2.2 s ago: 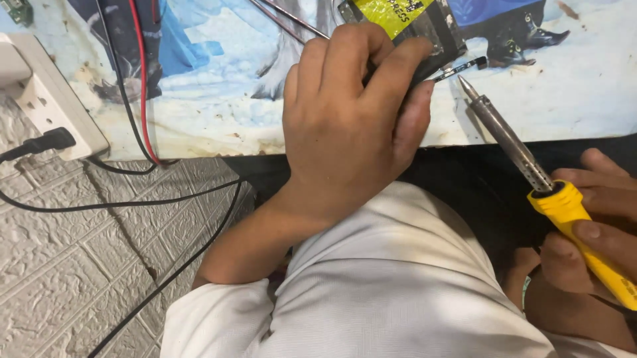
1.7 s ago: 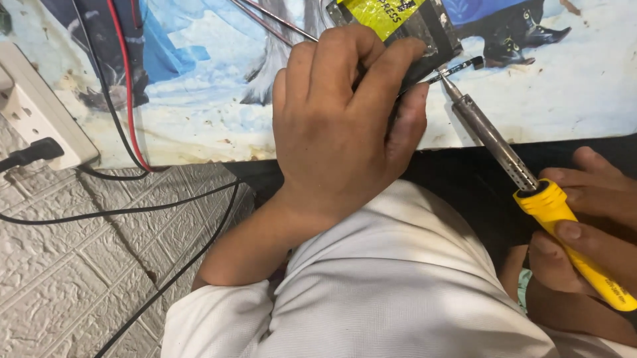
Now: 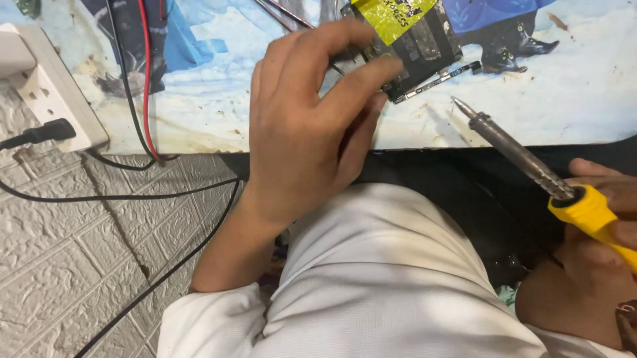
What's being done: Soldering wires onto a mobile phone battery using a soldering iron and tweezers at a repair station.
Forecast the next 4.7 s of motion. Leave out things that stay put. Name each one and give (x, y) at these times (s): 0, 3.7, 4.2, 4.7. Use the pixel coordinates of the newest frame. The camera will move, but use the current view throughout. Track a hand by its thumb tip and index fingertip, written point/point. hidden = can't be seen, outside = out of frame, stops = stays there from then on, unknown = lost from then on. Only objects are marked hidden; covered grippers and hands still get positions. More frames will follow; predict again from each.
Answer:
yellow-handled soldering iron: (569, 199) (589, 173) (607, 150) outside
black phone battery with yellow tape: (408, 42) (393, 44) (394, 44) (389, 40)
left hand: (376, 85)/(392, 63) (322, 45)/(323, 54) (335, 84)/(338, 36) (329, 71)/(307, 55)
right hand: (569, 234)/(597, 210) (607, 152)/outside unknown

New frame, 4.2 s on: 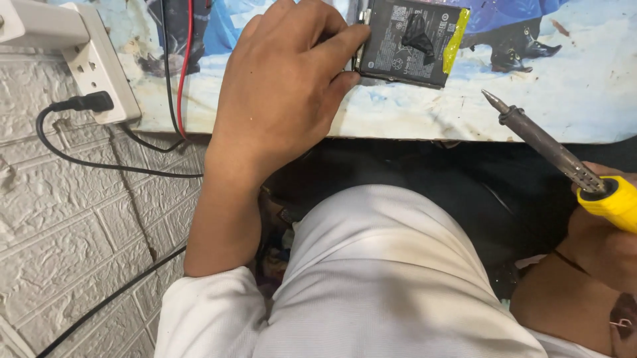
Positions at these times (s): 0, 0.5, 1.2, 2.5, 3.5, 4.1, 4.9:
yellow-handled soldering iron: (605, 164) (632, 124) outside outside (503, 1) outside (501, 19)
black phone battery with yellow tape: (410, 43) (406, 39) (406, 37) (428, 31) (425, 25) (429, 28) (424, 31)
pink metal tweezers: hidden hidden hidden hidden hidden (323, 8) outside
left hand: (353, 78)/(361, 33) (349, 65)/(331, 48) (355, 38)/(342, 45) (377, 74)/(375, 23) (366, 68)/(379, 13) outside (271, 7)/outside

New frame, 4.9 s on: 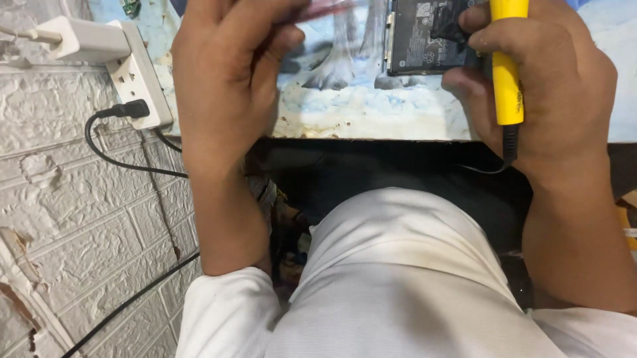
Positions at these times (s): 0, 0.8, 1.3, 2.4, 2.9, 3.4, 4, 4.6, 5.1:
yellow-handled soldering iron: (509, 25) (488, 37) (598, 124) (508, 190) (500, 173) (496, 174) (482, 184) (471, 187) (458, 189)
pink metal tweezers: (320, 10) (355, 101) (319, 61) (346, 67) (338, 62) (333, 57) (332, 62) (326, 59) (324, 58)
left hand: (287, 20)/(290, 8) (367, 126)/(320, 43) (334, 67)/(343, 43) (366, 58)/(370, 53) (349, 57)/(364, 52) (342, 52)/(360, 50) (339, 46)/(360, 55) (338, 43)/(351, 48) (335, 41)/(346, 48)
right hand: (454, 58)/(485, 42) (448, 109)/(496, 82) (576, 206)/(555, 165) (535, 210)/(512, 204) (518, 237)/(514, 197) (506, 236)/(496, 208) (487, 227)/(521, 232) (479, 208)/(502, 239) (455, 239)/(468, 227)

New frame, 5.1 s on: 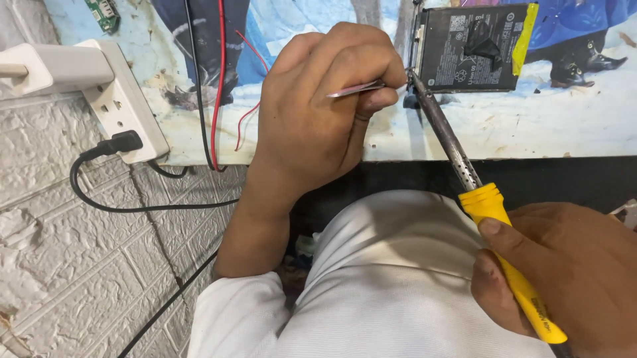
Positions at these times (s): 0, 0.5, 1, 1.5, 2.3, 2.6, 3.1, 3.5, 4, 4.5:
yellow-handled soldering iron: (482, 201) (480, 200) (478, 200) (488, 197) (497, 191) (494, 190) (489, 190) stops
pink metal tweezers: (364, 88) (362, 89) (358, 85) (356, 85) (357, 72) (371, 53) (399, 48) (369, 62) (366, 65) (363, 66)
left hand: (382, 71)/(390, 76) (374, 72)/(386, 78) (377, 71)/(385, 77) (375, 76)/(384, 76) (377, 71)/(384, 71) (393, 65)/(397, 68) (409, 71)/(403, 69) (388, 84)/(389, 75) (395, 78)/(392, 74) (391, 76)/(388, 73)
right hand: (484, 255)/(494, 240) (481, 257)/(490, 233) (481, 260)/(482, 216) (496, 259)/(490, 214) (507, 208)/(552, 271) (498, 233)/(515, 240) (499, 253)/(492, 212) (494, 255)/(486, 212) (498, 257)/(488, 212) (503, 253)/(491, 208)

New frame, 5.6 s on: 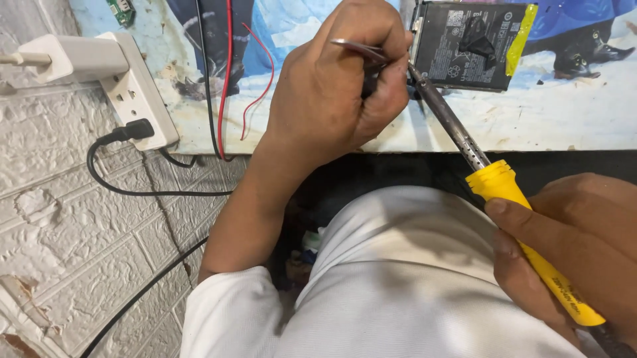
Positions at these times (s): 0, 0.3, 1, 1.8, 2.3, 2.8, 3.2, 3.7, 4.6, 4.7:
yellow-handled soldering iron: (492, 181) (491, 181) (492, 182) (492, 181) (549, 183) (549, 143) (549, 110) outside outside outside
pink metal tweezers: (366, 52) (364, 52) (358, 56) (381, 29) (349, 52) (352, 81) (347, 83) (418, 47) (365, 114) (358, 75)
left hand: (395, 66)/(391, 56) (395, 61)/(389, 52) (395, 63)/(385, 61) (402, 63)/(397, 41) (383, 61)/(378, 58) (388, 72)/(380, 73) (382, 76)/(376, 72) (415, 83)/(428, 24) (399, 100)/(377, 87) (375, 80)/(367, 58)
right hand: (505, 239)/(497, 197) (506, 240)/(497, 197) (508, 247)/(498, 199) (512, 244)/(492, 201) (564, 247)/(565, 202) (548, 198)/(557, 169) (549, 149)/(523, 150) outside/(632, 134) outside/(631, 137) outside/(634, 147)

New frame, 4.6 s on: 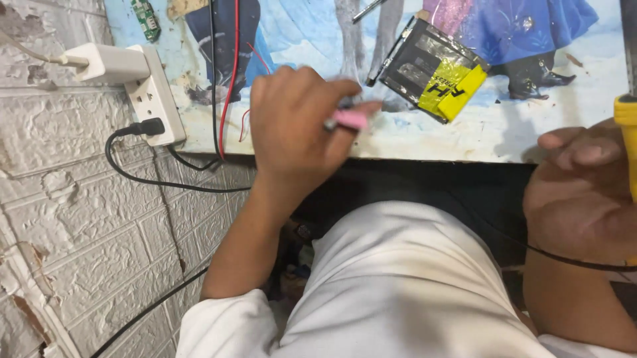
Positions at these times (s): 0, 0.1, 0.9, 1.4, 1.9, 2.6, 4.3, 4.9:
yellow-handled soldering iron: (628, 119) (624, 121) outside outside (594, 155) (604, 159) (569, 189) (552, 191)
black phone battery with yellow tape: (433, 71) (433, 71) (434, 64) (427, 67) (383, 91) (411, 83) (385, 78) (384, 80)
pink metal tweezers: (346, 118) (342, 86) (451, 93) (400, 79) (363, 88) (424, 97) (371, 114) (370, 115)
left hand: (375, 107)/(357, 96) (356, 90)/(350, 72) (465, 112)/(452, 46) (452, 123)/(380, 41) (379, 131)/(365, 67) (429, 114)/(429, 66) (406, 112)/(381, 63) (403, 113)/(380, 65)
right hand: outside/(595, 155) outside/(599, 164) outside/(614, 151) outside/(627, 130) outside/(629, 153) outside/(636, 159) (607, 232)/(593, 196) (593, 232)/(577, 197)

